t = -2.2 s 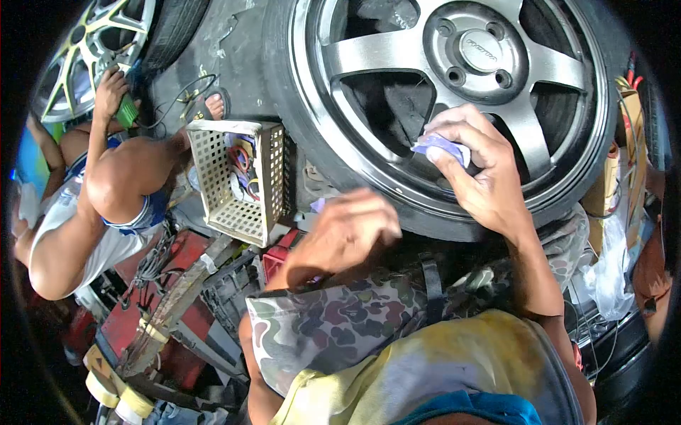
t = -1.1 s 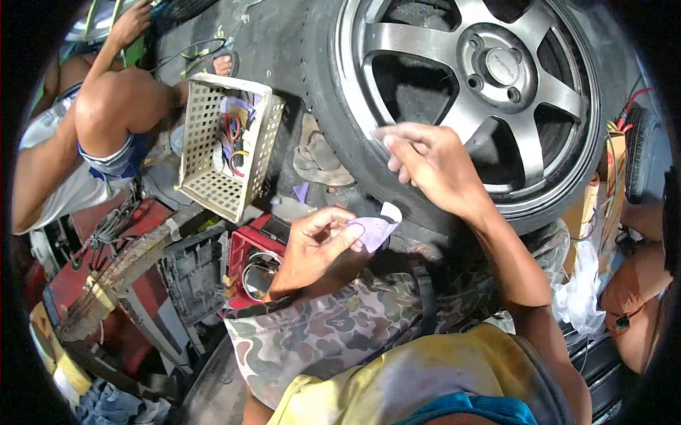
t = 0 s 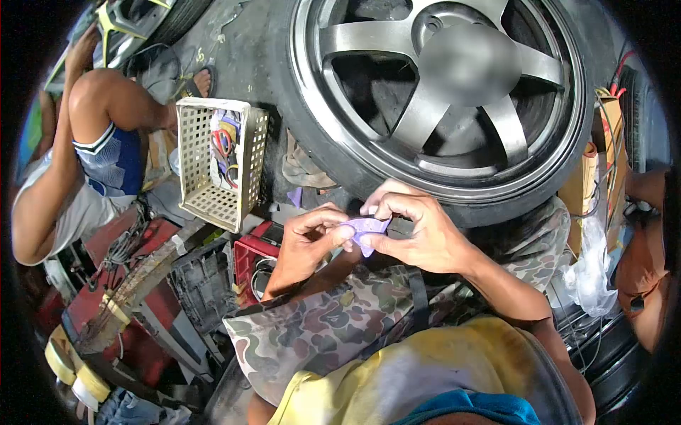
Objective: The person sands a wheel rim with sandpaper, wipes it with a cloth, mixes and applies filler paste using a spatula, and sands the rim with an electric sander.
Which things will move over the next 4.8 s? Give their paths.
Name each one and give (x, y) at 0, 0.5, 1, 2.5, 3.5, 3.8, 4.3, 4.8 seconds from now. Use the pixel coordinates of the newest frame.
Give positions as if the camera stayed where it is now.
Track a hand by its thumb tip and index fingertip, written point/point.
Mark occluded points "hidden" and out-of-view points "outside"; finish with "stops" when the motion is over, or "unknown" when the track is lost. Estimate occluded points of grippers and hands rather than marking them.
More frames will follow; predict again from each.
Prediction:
purple sandpaper piece: (366, 231) (408, 192) (419, 173) (341, 130) (348, 133) (353, 139) (444, 84) (436, 110)
left hand: (349, 229)/(352, 223) (354, 186)/(365, 163) (302, 117)/(316, 101) (310, 181)/(313, 172) (319, 165)/(319, 146) (317, 165)/(318, 147) (310, 166)/(310, 155) (328, 150)/(338, 132)
right hand: (368, 235)/(376, 215) (399, 196)/(410, 187) (406, 179)/(419, 168) (335, 130)/(342, 118) (340, 131)/(346, 120) (349, 147)/(354, 135) (432, 78)/(428, 72) (415, 112)/(419, 107)

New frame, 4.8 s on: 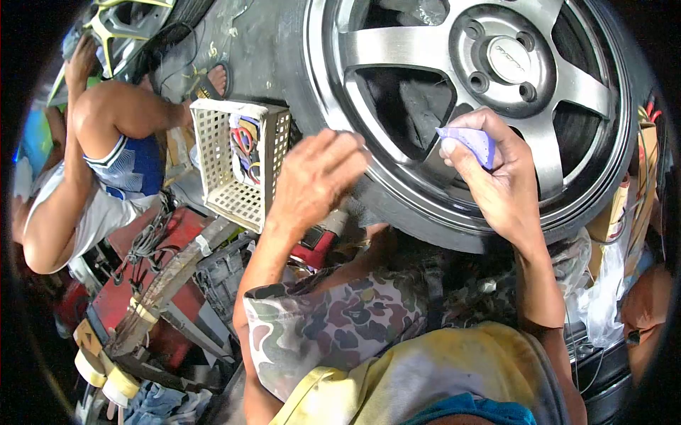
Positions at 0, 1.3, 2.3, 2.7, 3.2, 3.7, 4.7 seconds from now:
purple sandpaper piece: (470, 143) (394, 118) (400, 151) (406, 169) (398, 137) (373, 168) (357, 142)
left hand: (351, 172)/(361, 155) (307, 123)/(289, 101) (307, 124)/(286, 100) (307, 122)/(293, 100) stops
right hand: (447, 144)/(451, 138) (378, 127)/(388, 113) (387, 169)/(394, 134) (386, 169)/(391, 151) (379, 144)/(378, 126) (364, 165)/(367, 151) (349, 146)/(351, 134)

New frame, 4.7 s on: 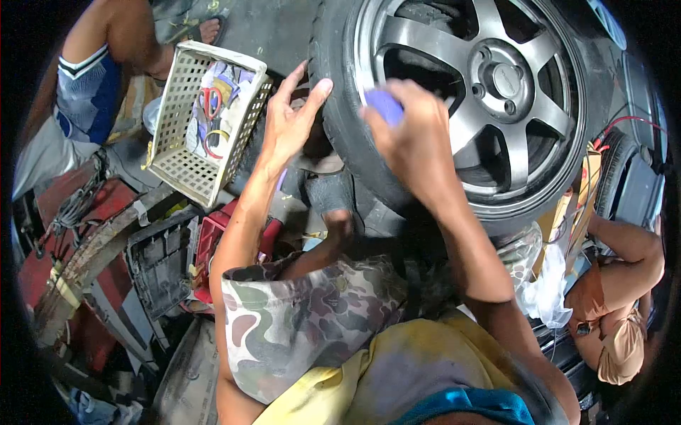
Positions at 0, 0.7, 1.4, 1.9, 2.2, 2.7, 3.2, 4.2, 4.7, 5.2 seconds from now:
purple sandpaper piece: (384, 105) (394, 129) (395, 121) (382, 88) (384, 95) (383, 86) (403, 138) (393, 83) (404, 121) (391, 79)
left hand: (328, 81)/(310, 64) (330, 82)/(307, 63) (330, 84)/(309, 66) (327, 82)/(309, 64) (328, 81)/(308, 66) (329, 82)/(307, 65) (330, 83)/(304, 64) (314, 99)/(308, 84) stops
right hand: (375, 107)/(380, 97) (384, 126)/(387, 120) (376, 121)/(382, 111) (369, 87)/(375, 85) (371, 95)/(380, 88) (369, 92)/(377, 83) (387, 134)/(391, 126) (371, 79)/(386, 80) (382, 118)/(395, 114) (370, 77)/(388, 78)

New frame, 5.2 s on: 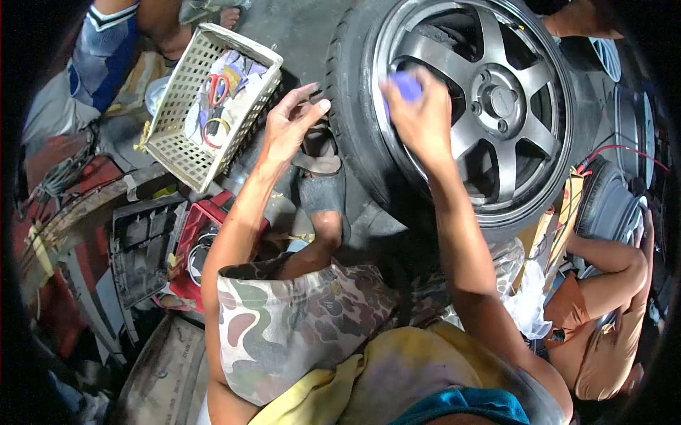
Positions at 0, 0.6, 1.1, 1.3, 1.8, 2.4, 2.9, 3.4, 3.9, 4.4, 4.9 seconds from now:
purple sandpaper piece: (403, 87) (405, 95) (410, 90) (416, 129) (403, 73) (406, 91) (408, 126) (412, 224) (373, 190) (338, 161) (338, 161)
yellow and grey cloth: (318, 160) (318, 160) (305, 124) (307, 130) (317, 152) (317, 154) (317, 144) (286, 133) (306, 191) (421, 156) (385, 111)
left hand: (326, 102)/(318, 84) (334, 163)/(321, 134) (314, 151)/(307, 135) (311, 134)/(300, 125) (315, 118)/(309, 130) (318, 120)/(311, 124) (314, 110)/(310, 119) (265, 105)/(270, 113) (272, 138)/(282, 142) (307, 122)/(308, 119) (277, 136)/(278, 136)
right hand: (386, 82)/(400, 87) (385, 89)/(402, 91) (385, 90)/(399, 90) (390, 126)/(406, 124) (383, 72)/(399, 74) (387, 92)/(403, 91) (391, 121)/(405, 118) (399, 229)/(403, 214) (313, 230)/(327, 169) (395, 174)/(408, 155) (368, 116)/(374, 93)

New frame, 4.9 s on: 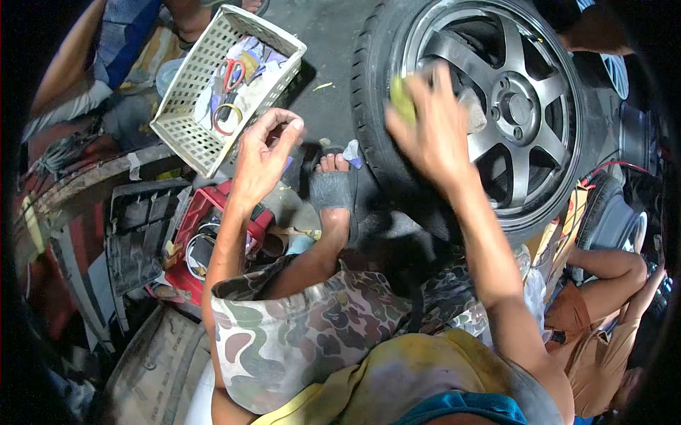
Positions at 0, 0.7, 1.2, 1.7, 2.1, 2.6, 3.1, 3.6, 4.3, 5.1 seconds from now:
yellow and grey cloth: (417, 104) (408, 101) (451, 154) (421, 123) (361, 237) (376, 229) stops
filler paste can with red label: hidden hidden hidden hidden hidden hidden hidden (496, 287) (509, 308) (309, 204)
left hand: (299, 121)/(298, 122) (302, 122)/(301, 124) (264, 151)/(262, 149) (265, 166)/(256, 159) (281, 167)/(272, 159) (321, 140)/(303, 123) (371, 210)/(361, 195) (371, 211)/(362, 198) (396, 214)/(387, 192) (275, 194)/(265, 165)
right hand: (395, 108)/(404, 86) (398, 44)/(411, 25) (427, 172)/(436, 144) (409, 135)/(415, 103) (381, 281)/(388, 256) (524, 265)/(522, 261) (485, 288)/(487, 285) (506, 299)/(512, 290) (511, 325)/(531, 290) (346, 232)/(307, 158)

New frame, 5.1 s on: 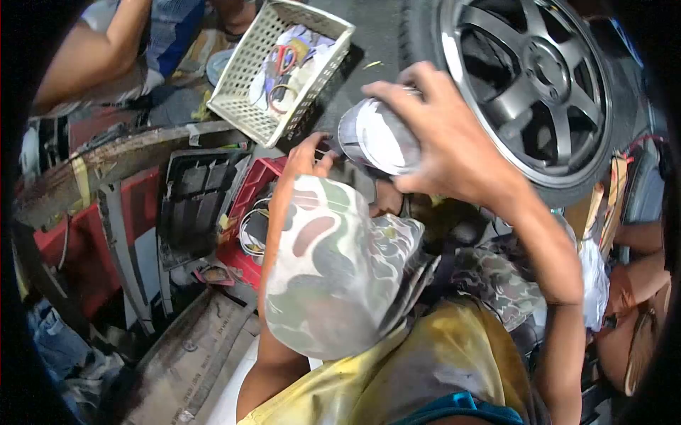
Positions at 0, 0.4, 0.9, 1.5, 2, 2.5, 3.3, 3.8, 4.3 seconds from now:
filler paste can with red label: (379, 136) (332, 143) (332, 132) (319, 141) (330, 139) (334, 136) (351, 148) (366, 155) (372, 146)
round metal can lid: hidden (335, 138) (349, 138) (361, 91) stops
left hand: (336, 155)/(325, 131) (349, 157)/(312, 121) (350, 156)/(313, 114) (341, 151)/(296, 122) (354, 148)/(308, 123) (328, 140)/(316, 112) (347, 152)/(337, 126) (326, 6)/outside unknown
right hand: (413, 168)/(376, 90) (344, 137)/(321, 113) (351, 152)/(330, 108) (347, 110)/(376, 72) (430, 202)/(430, 185) (577, 274)/(578, 269) (459, 296)/(456, 304) (479, 297)/(477, 303) (546, 245)/(548, 250)

